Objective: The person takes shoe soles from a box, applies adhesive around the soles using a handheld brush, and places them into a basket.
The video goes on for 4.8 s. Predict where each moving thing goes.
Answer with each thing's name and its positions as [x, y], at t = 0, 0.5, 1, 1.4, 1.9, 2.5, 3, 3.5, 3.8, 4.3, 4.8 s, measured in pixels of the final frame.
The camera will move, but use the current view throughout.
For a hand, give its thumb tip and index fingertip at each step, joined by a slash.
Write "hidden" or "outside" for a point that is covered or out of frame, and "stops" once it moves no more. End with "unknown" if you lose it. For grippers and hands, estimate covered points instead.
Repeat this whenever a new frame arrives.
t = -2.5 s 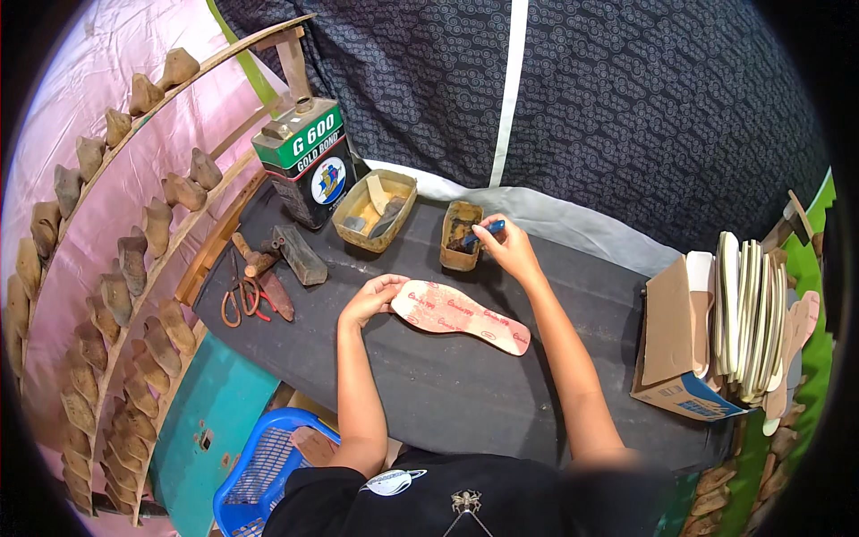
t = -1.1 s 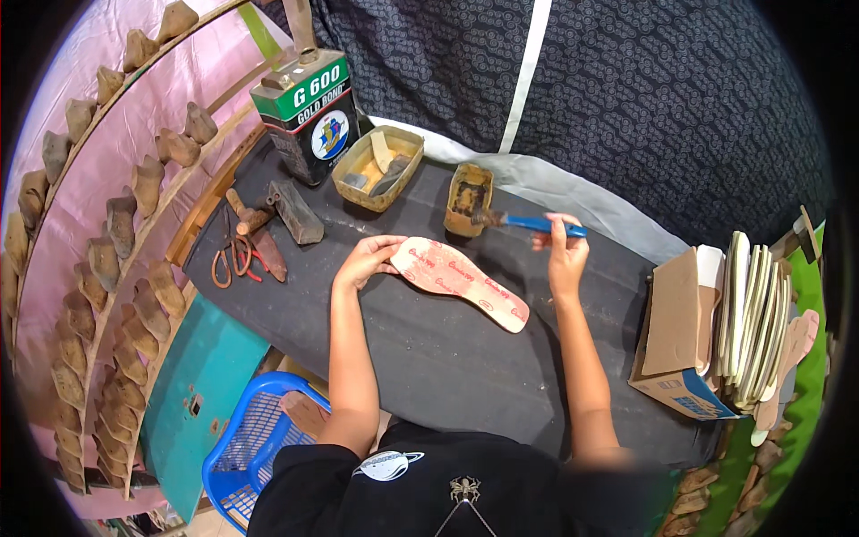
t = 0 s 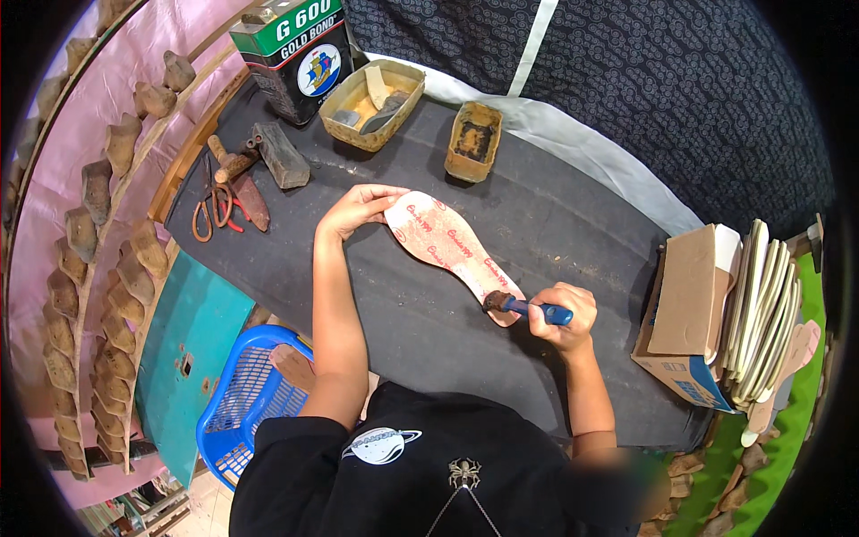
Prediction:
pink insole with red print: [456, 252] [456, 254] [457, 254] [456, 254] [457, 253] [457, 254] [457, 253] [460, 242] [463, 239] stops
blue-handled glue brush: [528, 309] [522, 296] [514, 275] [542, 298] [520, 273] [532, 271] [555, 284] [530, 155] [499, 143] stops
left hand: [396, 199]/[408, 194] [396, 199]/[408, 194] [398, 199]/[409, 194] [397, 199]/[409, 194] [398, 199]/[410, 194] [397, 199]/[409, 194] [397, 198]/[405, 190] [398, 183]/[400, 168] [403, 181]/[403, 166] stops
right hand: [529, 305]/[540, 303] [528, 293]/[536, 292] [521, 285]/[531, 273] [548, 285]/[557, 290] [529, 278]/[536, 271] [544, 268]/[549, 268] [565, 266]/[569, 273] [540, 168]/[544, 157] [503, 141]/[510, 136] [510, 137]/[514, 134] [516, 142]/[519, 138]

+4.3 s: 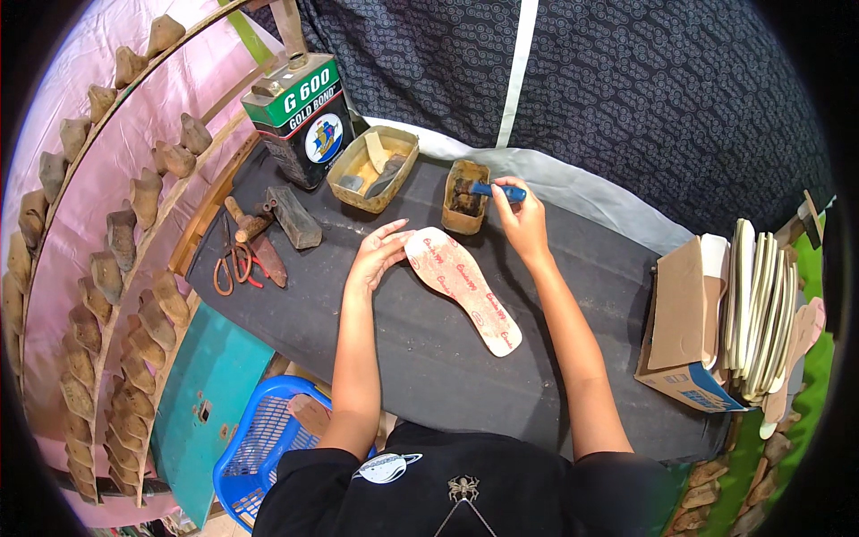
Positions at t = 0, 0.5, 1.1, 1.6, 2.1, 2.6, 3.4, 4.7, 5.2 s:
blue-handled glue brush: [490, 191] [492, 193] [535, 280] [516, 337] [528, 358] [531, 362] [520, 337] [537, 328] [548, 334]
right hand: [496, 190]/[500, 186] [502, 194]/[505, 190] [560, 278]/[557, 270] [514, 355]/[531, 333] [528, 360]/[539, 351] [536, 362]/[543, 355] [526, 350]/[535, 336] [550, 333]/[556, 328] [564, 330]/[565, 329]

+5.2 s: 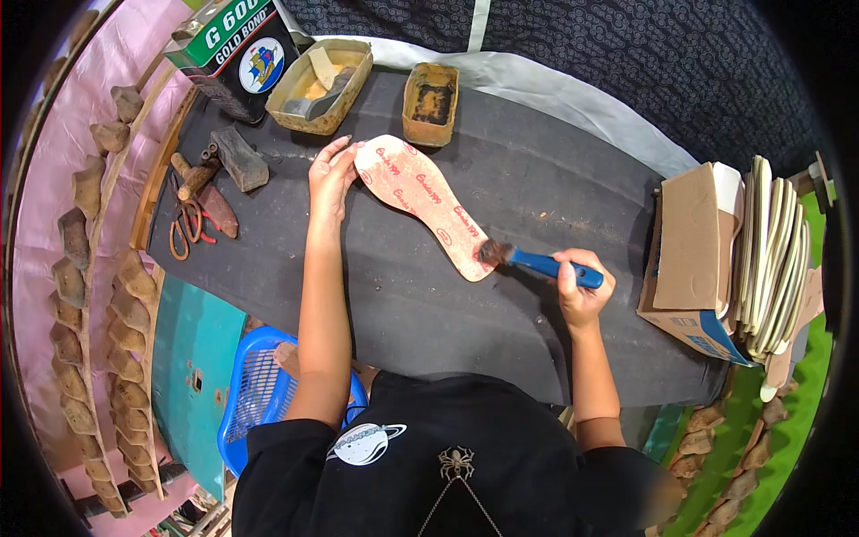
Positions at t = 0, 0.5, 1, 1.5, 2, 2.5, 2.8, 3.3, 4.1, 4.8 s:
pink insole with red print: [428, 201] [430, 202] [428, 203] [428, 202] [431, 202] [429, 202] [433, 203] [431, 203] [367, 254] [282, 379]
blue-handled glue brush: [540, 264] [548, 269] [544, 263] [551, 262] [536, 237] [541, 179] [477, 93] [458, 98] stops
left hand: [353, 147]/[347, 139] [353, 146]/[346, 139] [353, 147]/[346, 140] [353, 147]/[346, 139] [354, 149]/[348, 140] [353, 153]/[350, 145] [354, 154]/[351, 144] [354, 154]/[351, 146] [265, 239]/[258, 239] [233, 378]/[229, 377]
right hand: [559, 261]/[559, 259] [562, 257]/[564, 260] [561, 253]/[561, 256] [568, 252]/[565, 257] [564, 229]/[555, 231] [571, 175]/[561, 173] [491, 98]/[493, 93] [458, 101]/[471, 89] [428, 349]/[469, 261] [347, 432]/[330, 383]

